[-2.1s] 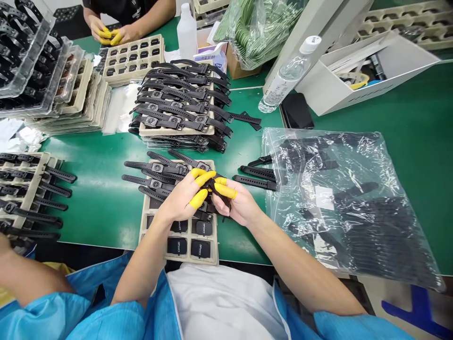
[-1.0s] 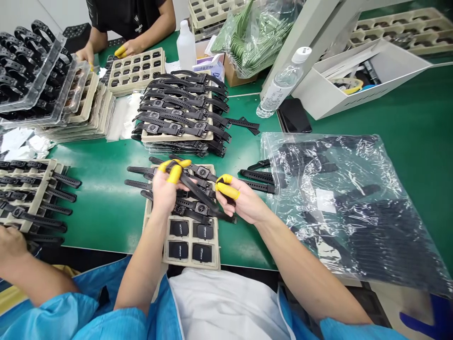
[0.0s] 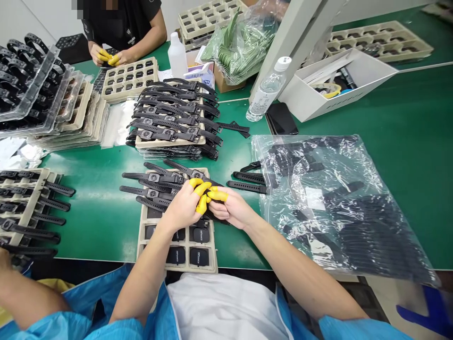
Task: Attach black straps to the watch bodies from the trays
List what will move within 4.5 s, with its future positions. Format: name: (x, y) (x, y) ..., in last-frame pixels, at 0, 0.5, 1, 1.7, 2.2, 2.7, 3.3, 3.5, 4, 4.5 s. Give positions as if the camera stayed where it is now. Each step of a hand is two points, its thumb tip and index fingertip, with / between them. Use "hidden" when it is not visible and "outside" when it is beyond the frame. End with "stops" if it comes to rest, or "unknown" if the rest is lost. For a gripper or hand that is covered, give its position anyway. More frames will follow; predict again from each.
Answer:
black smartwatch body: (207, 193) (202, 190) (147, 216) stops
black smartwatch body: (200, 234) (200, 234) (200, 234) (200, 234) (202, 234) (193, 177) (202, 187) (203, 189) (204, 191) (197, 190)
pair of black watch straps: (210, 206) (214, 194) (165, 221) (134, 207) stops
pair of black watch straps: (248, 182) (248, 182) (248, 182) (236, 190) (242, 186) (201, 209) (182, 214) (185, 212) (196, 212) (200, 211)
left hand: (203, 199)/(212, 184) (188, 198)/(203, 180) (134, 217)/(138, 223) (164, 224)/(164, 220) (197, 241)/(198, 239) (192, 177)/(189, 174) (198, 193)/(210, 178) (197, 194)/(211, 181) (199, 197)/(211, 180) (201, 195)/(203, 179)
right hand: (206, 193)/(211, 198) (205, 198)/(207, 195) (227, 190)/(228, 183) (242, 188)/(238, 185) (235, 176)/(233, 174) (229, 186)/(237, 183) (205, 198)/(206, 201) (206, 196)/(209, 201) (208, 192)/(212, 197) (210, 191)/(208, 192)

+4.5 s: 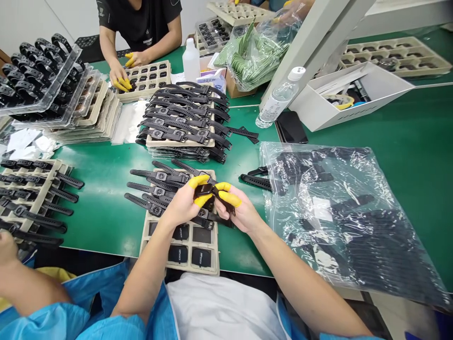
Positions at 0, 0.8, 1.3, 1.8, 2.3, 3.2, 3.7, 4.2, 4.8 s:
black smartwatch body: (205, 190) (198, 185) (213, 193) (214, 193) (216, 194) (217, 198) (208, 192) (196, 236) (203, 234)
pair of black watch straps: (223, 202) (215, 203) (219, 211) (219, 211) (221, 213) (223, 216) (222, 198) (211, 240) (222, 244)
left hand: (209, 195)/(212, 180) (203, 182)/(201, 171) (206, 195)/(221, 184) (206, 197)/(222, 184) (211, 200)/(223, 186) (212, 201)/(220, 191) (197, 198)/(206, 176) (178, 230)/(186, 229) (177, 241)/(179, 238)
right hand: (218, 191)/(216, 193) (221, 188)/(219, 191) (217, 194)/(219, 201) (216, 196)/(220, 203) (218, 193)/(221, 200) (213, 198)/(221, 202) (213, 201)/(213, 199) (221, 241)/(217, 240) (255, 205)/(250, 191)

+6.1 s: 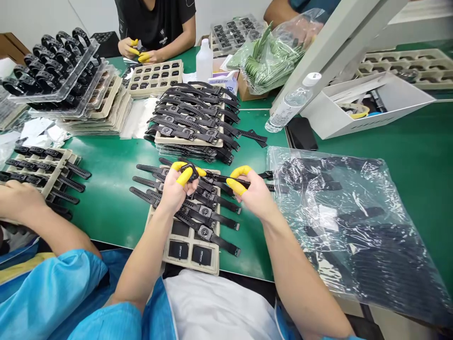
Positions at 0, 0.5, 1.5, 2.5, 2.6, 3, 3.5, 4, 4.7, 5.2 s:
black smartwatch body: (190, 173) (209, 186) (213, 189) (165, 166) (159, 165) (212, 189) (217, 187) (215, 192) (178, 234) (183, 227)
pair of black watch straps: (225, 179) (221, 199) (221, 199) (197, 187) (194, 186) (221, 195) (219, 200) (220, 215) (192, 240) (199, 240)
pair of black watch straps: hidden (260, 186) (260, 186) (260, 186) (260, 186) (260, 186) (260, 186) (260, 186) (260, 186) (245, 183)
left hand: (195, 167)/(188, 168) (206, 190)/(216, 178) (211, 194)/(221, 183) (170, 162)/(166, 165) (171, 160)/(166, 162) (208, 192)/(222, 179) (209, 190)/(223, 179) (216, 195)/(223, 183) (160, 223)/(165, 229) (153, 227)/(155, 227)
right hand: (224, 182)/(230, 179) (215, 194)/(214, 202) (219, 186)/(221, 198) (212, 194)/(213, 202) (215, 191)/(217, 193) (213, 193)/(214, 197) (218, 187)/(220, 192) (214, 191)/(222, 202) (201, 239)/(202, 241) (243, 189)/(239, 184)

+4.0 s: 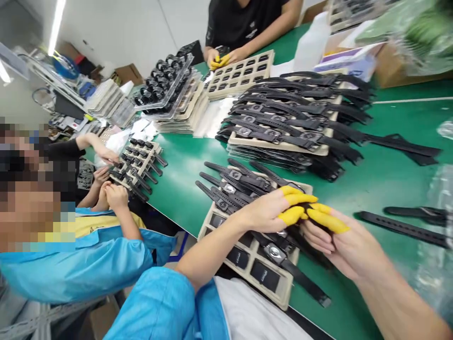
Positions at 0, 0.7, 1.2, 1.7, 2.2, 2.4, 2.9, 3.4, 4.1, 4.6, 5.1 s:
black smartwatch body: (303, 207) (239, 236) (245, 232) stops
black smartwatch body: (217, 222) (217, 222) (217, 222) (219, 220) (281, 166) (287, 177) (287, 184) (305, 202) (304, 205) (284, 190) (279, 181)
pair of black watch straps: (304, 236) (255, 248) (263, 253) stops
pair of black watch straps: (400, 228) (400, 228) (360, 209) (402, 203) (341, 207) (333, 215) (307, 211) (315, 224) (309, 223) (311, 213) (299, 212)
left hand: (301, 211)/(316, 199) (221, 219)/(225, 226) (212, 220)/(214, 221) (214, 219)/(217, 217) (292, 165)/(275, 167) (305, 184)/(286, 178) (301, 188)/(283, 182) (292, 203)/(325, 197) (297, 208)/(317, 199) (302, 191)/(296, 183) (291, 180)/(288, 169)
right hand: (304, 205)/(313, 222) (268, 253)/(268, 255) (355, 216)/(347, 208) (397, 210)/(396, 205) (379, 213)/(374, 209) (339, 212)/(325, 189) (315, 210)/(300, 209) (316, 207)/(314, 215) (315, 205)/(315, 214) (308, 203)/(299, 216) (317, 200)/(315, 206)

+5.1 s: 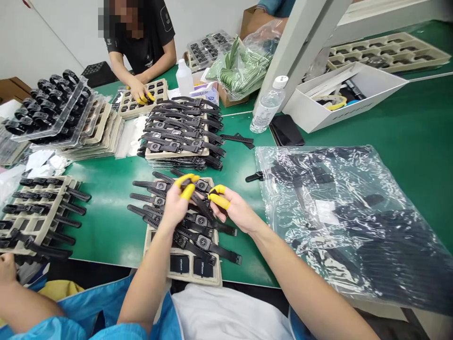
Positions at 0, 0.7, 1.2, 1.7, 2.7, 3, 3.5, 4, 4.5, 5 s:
black smartwatch body: (188, 187) (206, 197) (208, 199) (192, 198) (156, 239) stops
black smartwatch body: (203, 267) (203, 267) (203, 267) (203, 267) (203, 267) (203, 267) (206, 269) (179, 195) (205, 198) (205, 197)
pair of black watch straps: (209, 206) (214, 216) (214, 218) (207, 201) (138, 231) stops
pair of black watch straps: (255, 178) (255, 178) (255, 178) (255, 178) (263, 170) (254, 168) (243, 183) (219, 209) (218, 213) (215, 210)
left hand: (193, 184)/(191, 176) (201, 200)/(214, 188) (205, 203)/(215, 191) (171, 200)/(181, 190) (137, 233)/(144, 232) (192, 275)/(193, 275) (204, 278)/(200, 280) (186, 196)/(179, 193) (198, 204)/(214, 189) (199, 201)/(211, 187)
right hand: (208, 196)/(212, 199) (207, 199)/(212, 203) (206, 199)/(212, 204) (206, 208)/(205, 209) (265, 167)/(264, 162) (256, 168)/(260, 165) (244, 172)/(247, 169) (219, 191)/(218, 191) (206, 201)/(206, 210) (209, 197)/(207, 204)

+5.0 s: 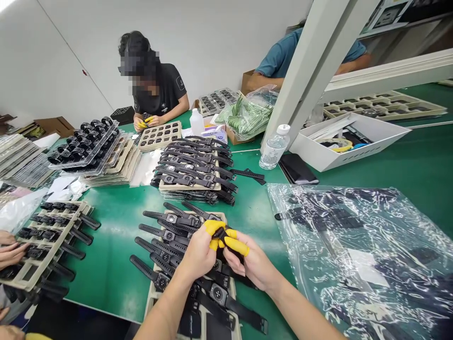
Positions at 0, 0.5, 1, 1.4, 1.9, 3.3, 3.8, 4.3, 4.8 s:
black smartwatch body: (219, 234) (220, 236) (202, 227) (175, 214) (220, 234) (223, 240) (225, 231) (200, 300) (217, 331)
pair of black watch straps: (232, 252) (229, 254) (226, 246) (208, 240) (232, 256) (231, 270) (238, 240) (236, 318) outside
left hand: (213, 239)/(226, 224) (218, 239)/(226, 229) (207, 225)/(205, 219) (185, 210)/(180, 209) (213, 239)/(227, 224) (221, 245)/(229, 233) (212, 239)/(219, 223) (185, 298)/(193, 302) (194, 321)/(201, 333)
right hand: (225, 236)/(223, 243) (223, 234)/(227, 245) (219, 238)/(223, 253) (227, 233)/(229, 241) (223, 238)/(225, 246) (222, 241)/(230, 246) (229, 247)/(231, 243) (256, 223)/(255, 213) (277, 224)/(266, 211)

